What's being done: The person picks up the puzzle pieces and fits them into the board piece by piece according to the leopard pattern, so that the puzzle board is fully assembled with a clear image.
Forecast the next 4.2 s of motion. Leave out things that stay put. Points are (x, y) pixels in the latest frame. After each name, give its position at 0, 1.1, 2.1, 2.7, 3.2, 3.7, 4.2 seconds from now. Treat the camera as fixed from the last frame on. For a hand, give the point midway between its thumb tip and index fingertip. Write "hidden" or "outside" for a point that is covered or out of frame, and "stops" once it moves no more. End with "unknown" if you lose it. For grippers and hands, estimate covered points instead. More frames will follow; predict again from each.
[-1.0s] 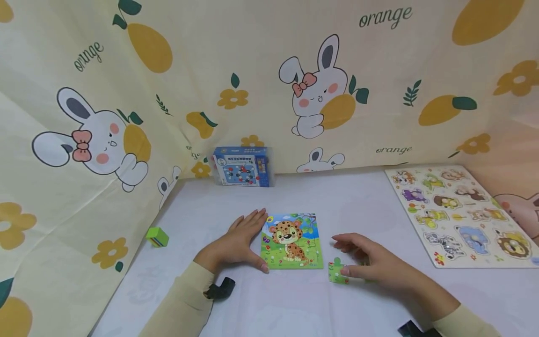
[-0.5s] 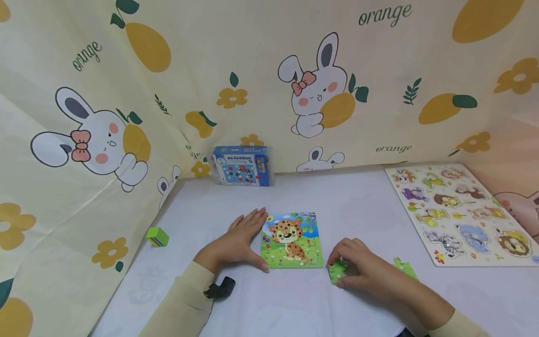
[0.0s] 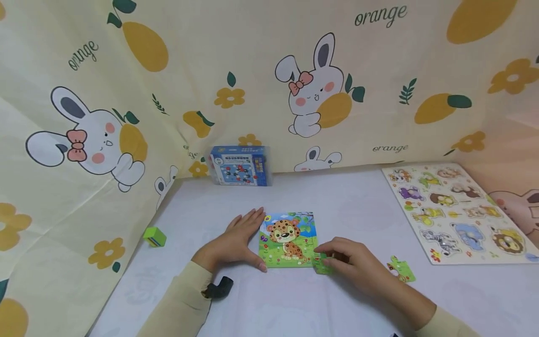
green grass puzzle piece: (322, 263) (272, 252) (268, 255) stops
right hand: (323, 256) (280, 244) (277, 250) (282, 250) (318, 234) (370, 222) (362, 254)

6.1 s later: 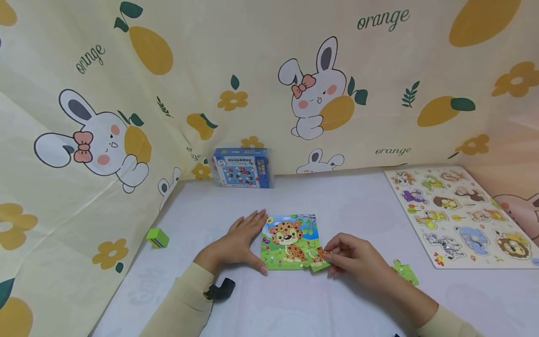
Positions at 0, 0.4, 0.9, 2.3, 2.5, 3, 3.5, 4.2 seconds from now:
leopard body puzzle piece: (318, 259) (300, 254) (289, 254) (292, 258) stops
right hand: (329, 255) (314, 252) (301, 251) (310, 240) (325, 233) (374, 228) (403, 236) (397, 280)

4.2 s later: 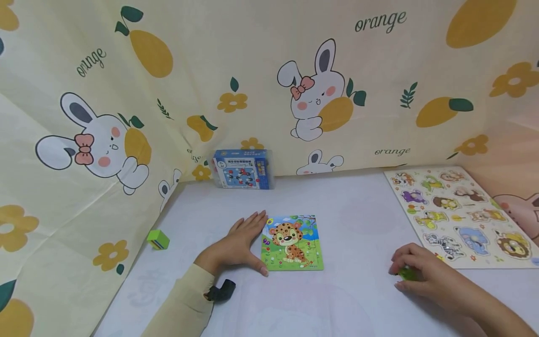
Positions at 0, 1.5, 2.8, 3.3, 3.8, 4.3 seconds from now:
green leopard tail puzzle piece: (408, 273) (361, 259) (311, 264) (311, 265) (312, 257) (311, 257)
right hand: (397, 280) (368, 254) (314, 253) (313, 264) (314, 246) (314, 249)

